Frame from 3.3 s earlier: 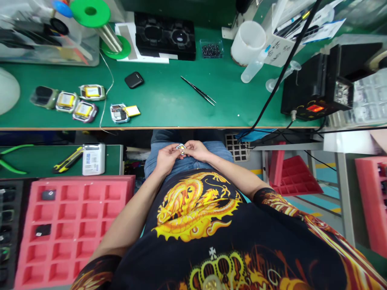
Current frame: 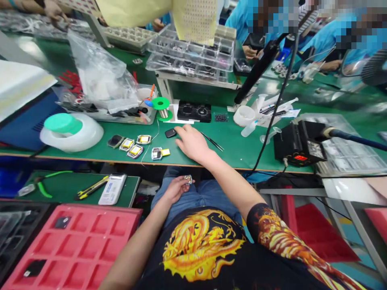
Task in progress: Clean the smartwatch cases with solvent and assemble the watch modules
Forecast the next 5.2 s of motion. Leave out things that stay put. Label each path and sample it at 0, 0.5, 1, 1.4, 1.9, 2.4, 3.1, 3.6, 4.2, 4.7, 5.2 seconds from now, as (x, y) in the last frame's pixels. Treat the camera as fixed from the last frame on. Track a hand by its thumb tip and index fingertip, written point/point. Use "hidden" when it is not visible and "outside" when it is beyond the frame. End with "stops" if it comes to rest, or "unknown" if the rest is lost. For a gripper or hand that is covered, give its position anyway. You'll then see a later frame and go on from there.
blue-rimmed smartwatch module: (188, 180) (189, 182) (192, 184) (194, 185) (193, 185) (194, 187) (196, 183) (196, 185) (195, 189) (196, 182) (198, 186)
black watch back cover: (171, 133) (178, 159) (186, 188) (204, 179) (199, 181) (195, 185) (197, 182) (197, 183) (196, 188) hidden hidden

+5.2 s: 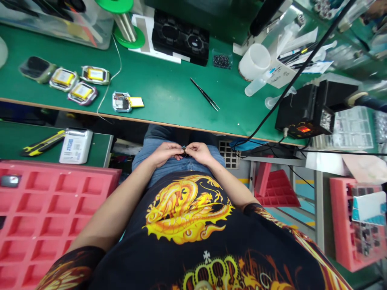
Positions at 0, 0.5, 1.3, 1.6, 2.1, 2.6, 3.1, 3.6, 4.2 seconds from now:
blue-rimmed smartwatch module: (184, 150) (183, 149) (180, 146) (183, 148) (182, 145) (180, 145) (181, 144) (177, 142) (180, 144)
thin charging cable: hidden hidden (193, 132) (188, 136) (187, 136) (187, 136) (187, 136) (185, 135) (188, 137)
left hand: (185, 152)/(184, 152) (185, 153)/(184, 151) (182, 147)/(181, 146) (184, 150)/(183, 147) (184, 148)/(182, 146) (182, 145)/(181, 144) (183, 146)/(181, 144) (178, 143)/(176, 143) (180, 145)/(178, 145)
right hand: (184, 150)/(185, 151) (183, 149)/(184, 149) (193, 131)/(196, 133) (189, 140)/(187, 143) (187, 144)/(185, 143) (182, 146)/(182, 144) (181, 146)/(182, 146) (183, 142)/(183, 143) (185, 141)/(185, 144)

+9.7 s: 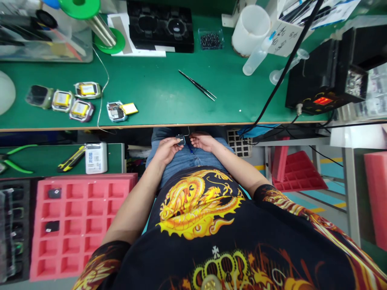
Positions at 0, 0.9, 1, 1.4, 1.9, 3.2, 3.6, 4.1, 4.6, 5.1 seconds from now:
right hand: (191, 135)/(190, 137) (191, 135)/(190, 137) (191, 135)/(190, 137) (191, 134)/(190, 137) (191, 135)/(190, 137) (191, 135)/(190, 137) (191, 134)/(190, 135) (185, 139)/(186, 140) (192, 129)/(194, 130) (190, 124)/(194, 127)

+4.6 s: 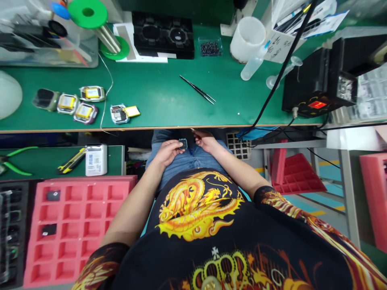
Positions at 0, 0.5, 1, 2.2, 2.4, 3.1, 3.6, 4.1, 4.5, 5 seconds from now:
blue-rimmed smartwatch module: (183, 144) (183, 144) (185, 143) (185, 143) (185, 150) (129, 83) (124, 90) stops
black watch back cover: hidden hidden hidden hidden hidden hidden hidden (188, 143) (190, 152) (200, 115)
smartwatch module with yellow battery sticking out: (123, 114) (123, 114) (123, 114) (123, 114) (123, 114) (123, 114) (123, 114) (123, 116) (149, 143) (175, 149)
left hand: (184, 145)/(181, 145) (184, 145)/(181, 145) (185, 146)/(185, 146) (186, 148)/(187, 138) (190, 158)/(191, 145) (133, 92)/(134, 75) (131, 121)/(115, 99) (131, 124)/(122, 112) (158, 152)/(146, 134) (182, 159)/(172, 143)
right hand: (192, 131)/(194, 132) (190, 126)/(194, 129) (185, 145)/(183, 143) (194, 130)/(195, 132) (192, 132)/(194, 134) (190, 134)/(192, 135) (189, 138)/(189, 137) (185, 142)/(185, 141) (187, 162)/(183, 149) (200, 122)/(203, 112)

